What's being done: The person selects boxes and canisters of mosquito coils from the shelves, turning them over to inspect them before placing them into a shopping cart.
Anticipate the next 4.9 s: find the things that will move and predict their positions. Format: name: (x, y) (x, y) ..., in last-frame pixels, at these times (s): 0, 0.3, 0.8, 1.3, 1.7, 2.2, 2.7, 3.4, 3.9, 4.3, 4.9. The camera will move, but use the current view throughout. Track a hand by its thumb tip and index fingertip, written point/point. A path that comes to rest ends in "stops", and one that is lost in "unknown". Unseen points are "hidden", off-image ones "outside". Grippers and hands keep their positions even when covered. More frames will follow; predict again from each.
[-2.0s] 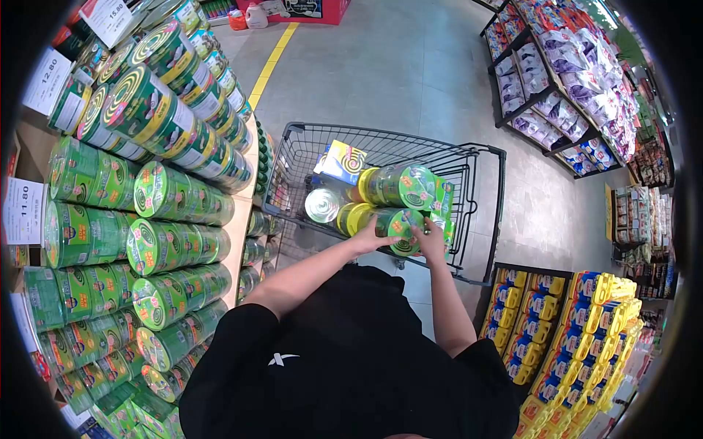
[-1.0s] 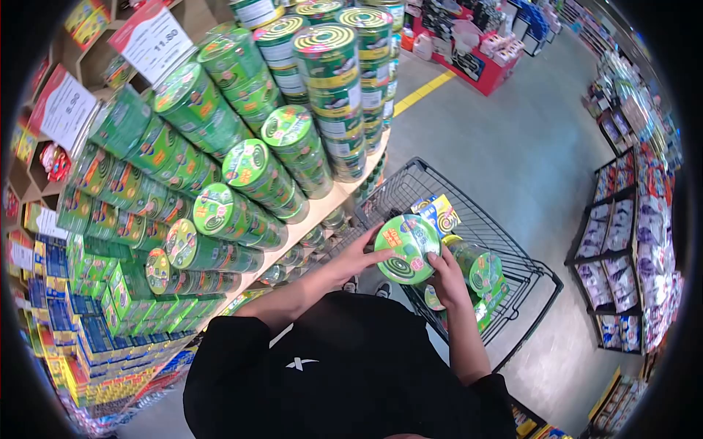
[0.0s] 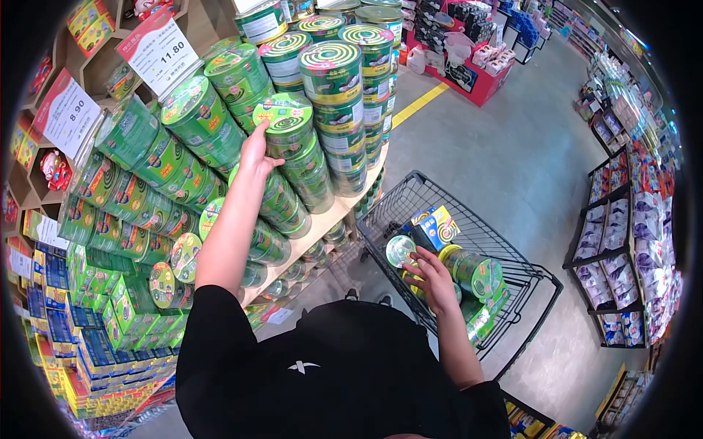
bright green mosquito coil canister: (481, 275) (481, 275) (481, 275) (486, 276) (483, 274) (472, 265) (398, 262) (341, 230) (233, 166) (236, 159) (238, 165)
left hand: (266, 118)/(267, 129) (261, 123)/(267, 129) (261, 124)/(267, 130) (274, 127)/(252, 127) (295, 178)/(280, 165) (378, 237)/(373, 218) (384, 260)/(376, 245) (344, 270)/(307, 208) (243, 192)/(208, 166) (244, 177)/(214, 158) (247, 181)/(219, 162)
right hand: (422, 261)/(417, 250) (421, 260)/(415, 250) (428, 260)/(426, 249) (487, 271)/(512, 269) (466, 279)/(502, 259) (467, 278)/(500, 247) (398, 288)/(421, 236) (372, 220)/(361, 220) (388, 229)/(378, 219) (406, 244)/(398, 237) (409, 247)/(402, 239)

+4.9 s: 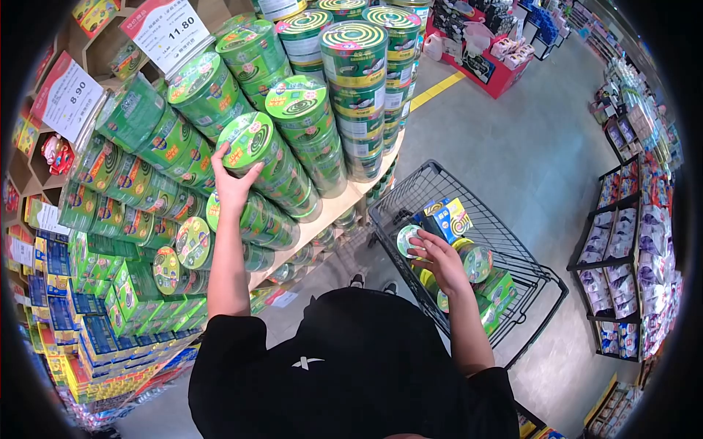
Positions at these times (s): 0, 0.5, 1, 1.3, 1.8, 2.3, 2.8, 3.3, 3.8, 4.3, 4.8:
olive-green lidded mosquito coil canister: (445, 299) (445, 299) (453, 288) (452, 284) (447, 275) (445, 284) (446, 282) (447, 269) (404, 236) (379, 210) (325, 194)
left hand: (260, 165)/(229, 144) (258, 193)/(215, 181) (310, 218)/(283, 195) (324, 218)/(301, 195) (344, 220)/(331, 194) (344, 219)/(330, 195) (351, 228)/(339, 201) (385, 253)/(381, 227) (380, 243)/(377, 218) (346, 204)/(348, 184) (281, 192)/(290, 177)
right hand: (427, 243)/(419, 233) (460, 271)/(484, 264) (442, 286)/(477, 287) (434, 289)/(473, 280) (434, 281)/(471, 272) (462, 283)/(452, 282) (463, 281)/(453, 277) (465, 272)/(458, 267) (439, 239)/(432, 230) (424, 230)/(420, 210) (425, 242)/(416, 231)

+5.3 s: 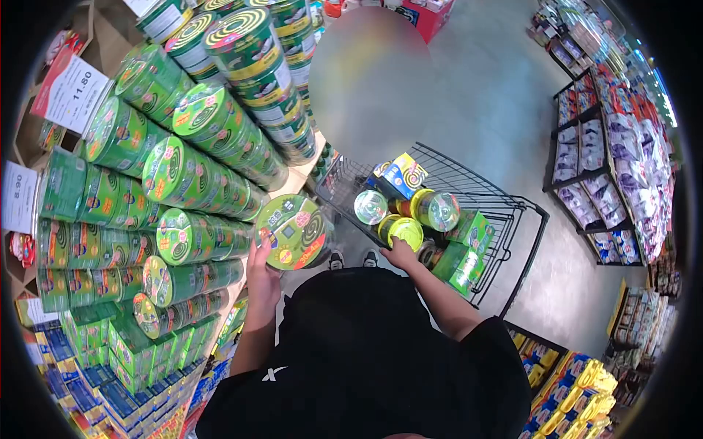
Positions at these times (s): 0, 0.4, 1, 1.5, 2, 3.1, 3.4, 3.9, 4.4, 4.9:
olive-green lidded mosquito coil canister: (294, 232) (288, 238) (259, 264) (247, 300) (170, 331) (134, 305) (132, 310) (132, 314) (134, 315) (130, 325)
left hand: (266, 243)/(268, 226) (262, 249)/(262, 234) (238, 274)/(235, 254) (225, 317)/(223, 300) (154, 356)/(153, 336) (118, 319)/(123, 310) (115, 323)/(111, 316) (141, 304)/(111, 292) (142, 310)/(114, 292) (140, 316)/(111, 327)
right hand: (380, 250)/(393, 239) (387, 252)/(396, 253) (380, 260)/(391, 263) (372, 281)/(383, 283) (361, 301)/(371, 303) (349, 311)/(361, 311) stops

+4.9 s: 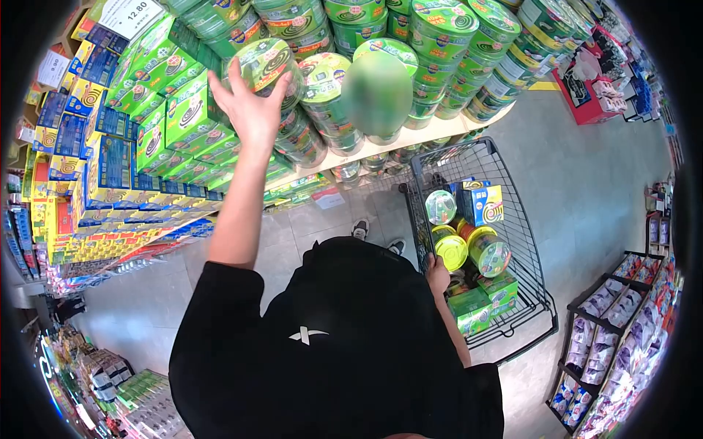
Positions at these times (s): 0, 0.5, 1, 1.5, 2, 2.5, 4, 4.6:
olive-green lidded mosquito coil canister: (265, 76) (264, 73) (277, 72) (411, 186) (438, 196) (437, 197) (399, 174) (365, 170)
left hand: (291, 78)/(234, 58) (299, 78)/(218, 82) (306, 87)/(233, 74) (394, 244)/(377, 147) (412, 247)/(397, 151) (422, 244)/(406, 156) (359, 169)/(373, 153) (326, 137)/(353, 130)
right hand: (431, 256)/(435, 264) (431, 255)/(435, 263) (429, 256)/(436, 262) (477, 207)/(451, 181) (472, 211)/(452, 193) (464, 215)/(460, 193) (457, 226)/(452, 192) (432, 208)/(428, 177)

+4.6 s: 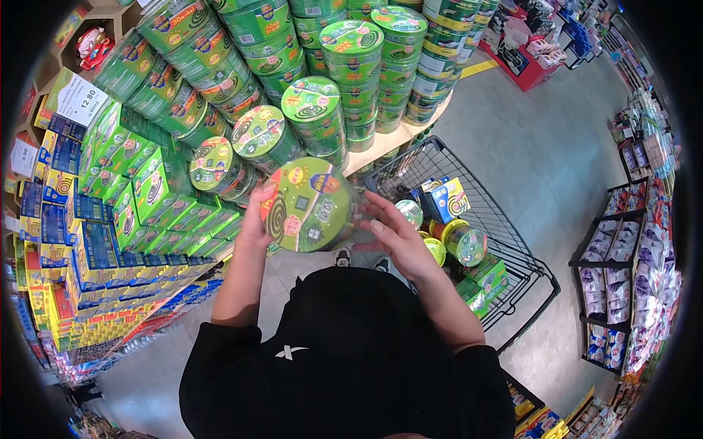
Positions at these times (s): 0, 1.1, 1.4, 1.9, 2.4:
olive-green lidded mosquito coil canister: (311, 205) (386, 202) (384, 208) (338, 194) (224, 121)
left hand: (269, 186)/(292, 173) (346, 216)/(345, 186) (347, 206)/(350, 185) (296, 194)/(305, 180) (194, 134)/(205, 130)
right hand: (373, 222)/(368, 195) (427, 193)/(402, 191) (423, 192)/(403, 192) (402, 188)/(384, 178) (407, 200)/(392, 194)

